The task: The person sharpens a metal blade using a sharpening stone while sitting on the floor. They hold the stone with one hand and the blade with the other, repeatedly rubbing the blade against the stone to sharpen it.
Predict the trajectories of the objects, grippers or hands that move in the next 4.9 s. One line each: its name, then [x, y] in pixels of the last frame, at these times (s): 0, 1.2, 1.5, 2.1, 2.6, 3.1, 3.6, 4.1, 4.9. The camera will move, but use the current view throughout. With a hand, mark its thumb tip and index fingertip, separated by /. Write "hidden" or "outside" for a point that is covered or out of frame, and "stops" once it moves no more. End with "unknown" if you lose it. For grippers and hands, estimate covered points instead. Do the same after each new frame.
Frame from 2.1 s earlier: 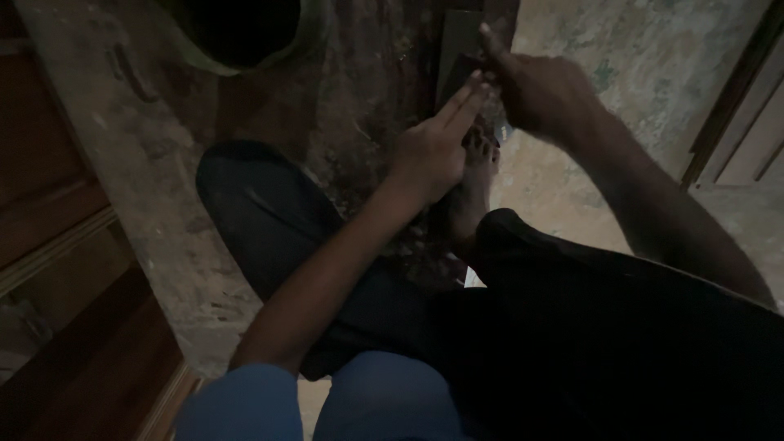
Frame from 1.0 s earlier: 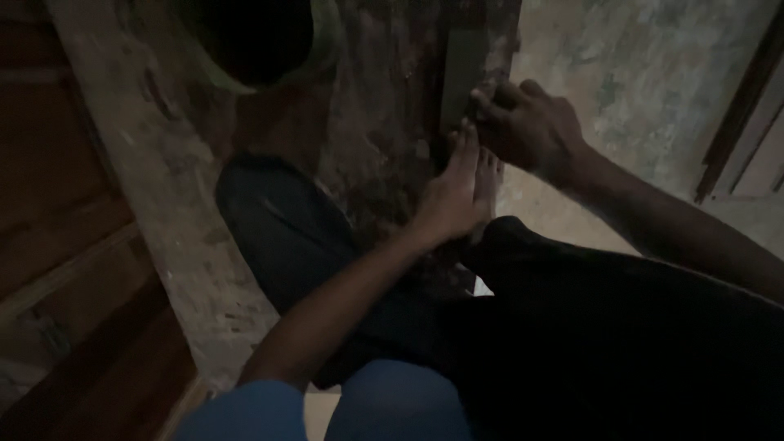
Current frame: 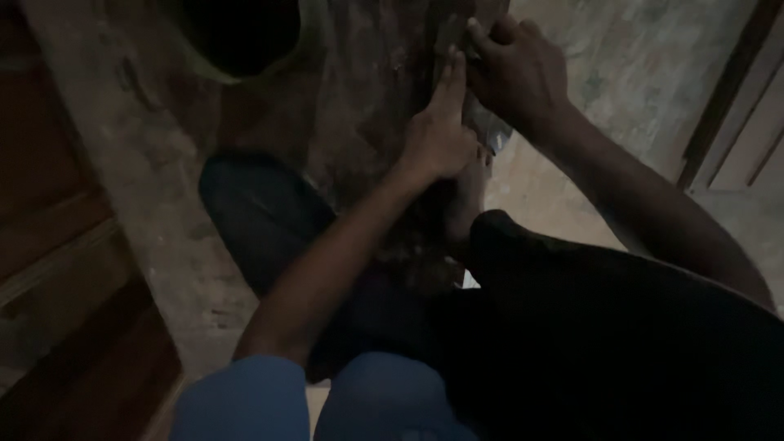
flat dark metal blade: [472, 53] [490, 61] [488, 64] [489, 75] [484, 96] [482, 90] [495, 63] [496, 101] [494, 73]
left hand: [471, 152]/[454, 70] [486, 155]/[466, 88] [491, 162]/[468, 93] [490, 152]/[470, 81] [468, 159]/[475, 103] [460, 145]/[456, 95] [457, 138]/[474, 68] [447, 159]/[467, 90] [456, 151]/[465, 78]
right hand: [467, 79]/[470, 47] [480, 85]/[483, 51] [484, 88]/[484, 62] [487, 86]/[483, 48] [491, 108]/[482, 86] [489, 112]/[479, 69] [494, 96]/[483, 51] [487, 119]/[477, 67] [482, 116]/[481, 57]

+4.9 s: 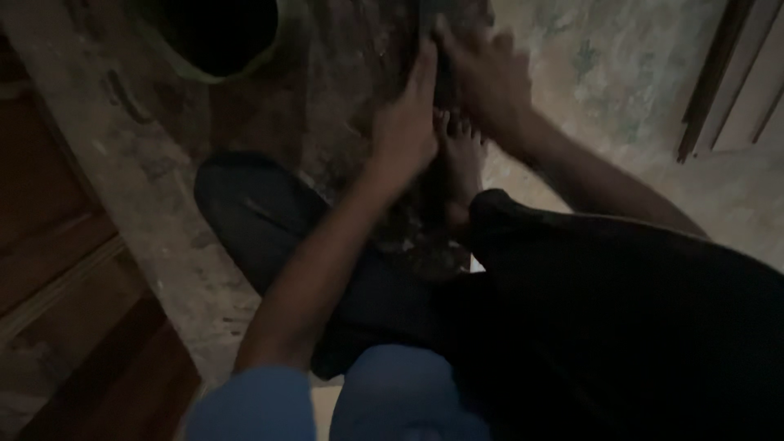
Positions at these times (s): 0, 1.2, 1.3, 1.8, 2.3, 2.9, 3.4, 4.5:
flat dark metal blade: [458, 45] [471, 31] [469, 68] [472, 65] [476, 29] [476, 51] [469, 73] [465, 20]
left hand: [430, 131]/[428, 54] [415, 121]/[430, 52] [408, 134]/[428, 62] [419, 129]/[441, 53] [437, 117]/[449, 40] [435, 125]/[450, 49] [418, 136]/[438, 68] [423, 119]/[431, 43]
right hand: [452, 92]/[442, 30] [468, 66]/[438, 26] [463, 90]/[437, 38] [463, 87]/[448, 28] [469, 85]/[462, 22] [469, 97]/[461, 33] [463, 83]/[439, 39] [471, 61]/[449, 11]

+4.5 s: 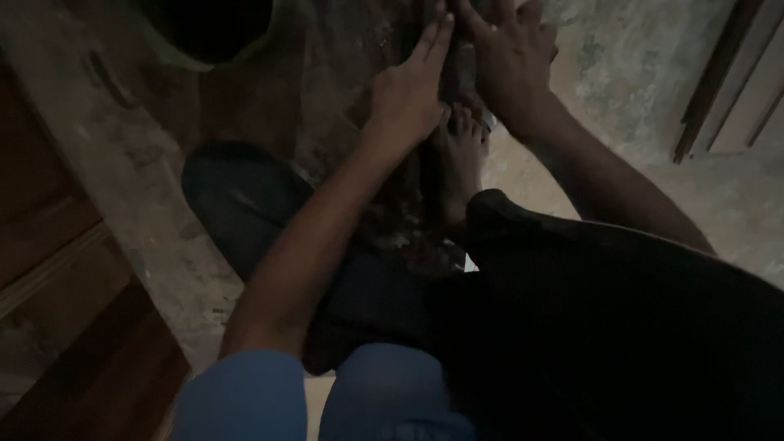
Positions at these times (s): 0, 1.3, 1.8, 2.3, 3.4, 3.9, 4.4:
flat dark metal blade: [475, 17] [477, 20] [477, 41] [460, 69] [465, 56] [473, 43] [472, 37]
left hand: [426, 117]/[439, 39] [426, 113]/[444, 41] [422, 110]/[443, 34] [422, 123]/[437, 89] [464, 144]/[449, 66] [462, 141]/[450, 61] [465, 117]/[457, 37]
right hand: [479, 60]/[459, 7] [487, 53]/[462, 16] [490, 52]/[459, 22] [464, 87]/[446, 49] [453, 75]/[460, 49] [466, 74]/[467, 44] [463, 49]/[467, 21]

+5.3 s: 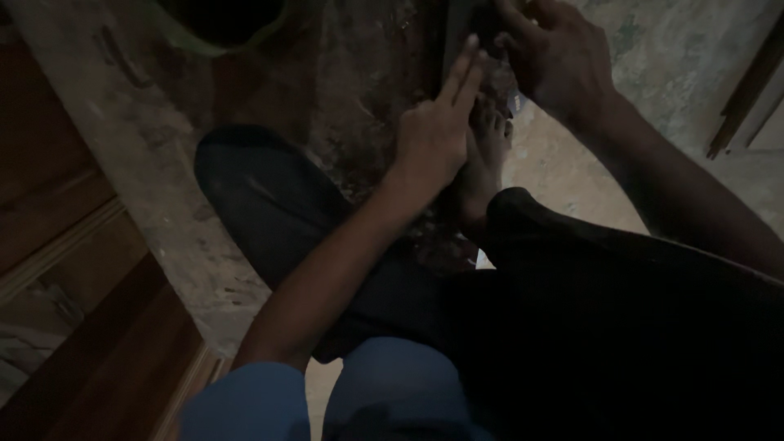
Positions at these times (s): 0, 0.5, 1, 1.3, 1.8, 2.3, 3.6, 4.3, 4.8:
flat dark metal blade: [495, 29] [495, 62] [503, 27] [511, 63] [509, 11] [496, 62] [502, 26] [490, 64] [498, 24]
left hand: [448, 116]/[469, 65] [454, 123]/[468, 57] [448, 127]/[464, 56] [444, 136]/[469, 52] [452, 120]/[469, 27] [430, 150]/[449, 79] [499, 113]/[491, 17] [458, 148]/[459, 73] [465, 100]/[470, 46]
right hand: [510, 44]/[502, 5] [498, 86]/[481, 23] [491, 54]/[488, 15] [500, 57]/[477, 11] [503, 54]/[485, 1] [498, 88]/[472, 54] [496, 40]/outside [490, 87]/[490, 30] [508, 63]/[505, 7]

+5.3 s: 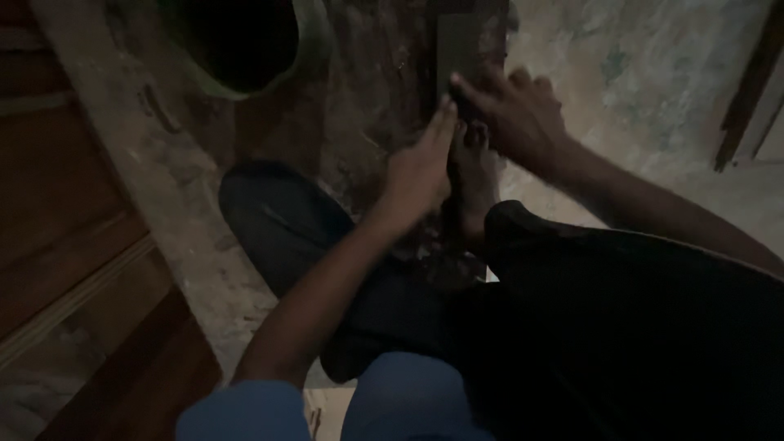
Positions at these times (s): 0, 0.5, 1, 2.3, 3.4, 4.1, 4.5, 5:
flat dark metal blade: [483, 92] [488, 88] [491, 63] [473, 71] [471, 59] [461, 112] [463, 75] [475, 63]
left hand: [439, 154]/[456, 72] [438, 147]/[450, 80] [438, 147]/[448, 83] [466, 132]/[467, 82] [480, 142]/[459, 68] [455, 187]/[441, 121] [439, 155]/[454, 102] [451, 137]/[456, 66]
right hand: [476, 109]/[448, 59] [484, 111]/[456, 60] [479, 109]/[462, 56] [490, 90]/[476, 41] [462, 71]/[462, 37] [469, 131]/[457, 95] [475, 91]/[466, 53] [469, 91]/[456, 52]

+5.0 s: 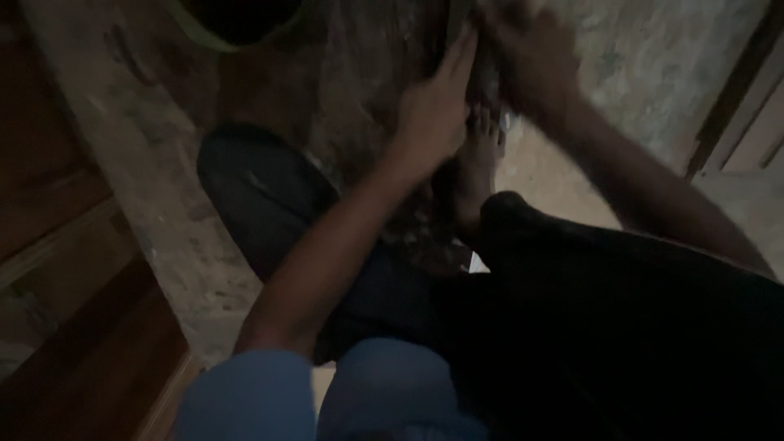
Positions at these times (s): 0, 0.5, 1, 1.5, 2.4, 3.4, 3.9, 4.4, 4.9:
flat dark metal blade: [492, 25] [491, 62] [491, 66] [492, 67] [485, 56] [480, 51] outside [476, 62] [497, 30]
left hand: [455, 106]/[472, 26] [451, 130]/[464, 53] [437, 125]/[457, 51] [427, 153]/[455, 88] [462, 140]/[460, 67] [484, 120]/[467, 36] [490, 74]/outside [450, 126]/[465, 71] [458, 93]/[462, 21]
right hand: [481, 56]/[473, 9] [490, 75]/[475, 23] [485, 89]/[463, 27] [489, 106]/[471, 61] [479, 77]/[482, 34] [475, 60]/[470, 18] [474, 19]/outside [483, 86]/[477, 45] [491, 47]/outside

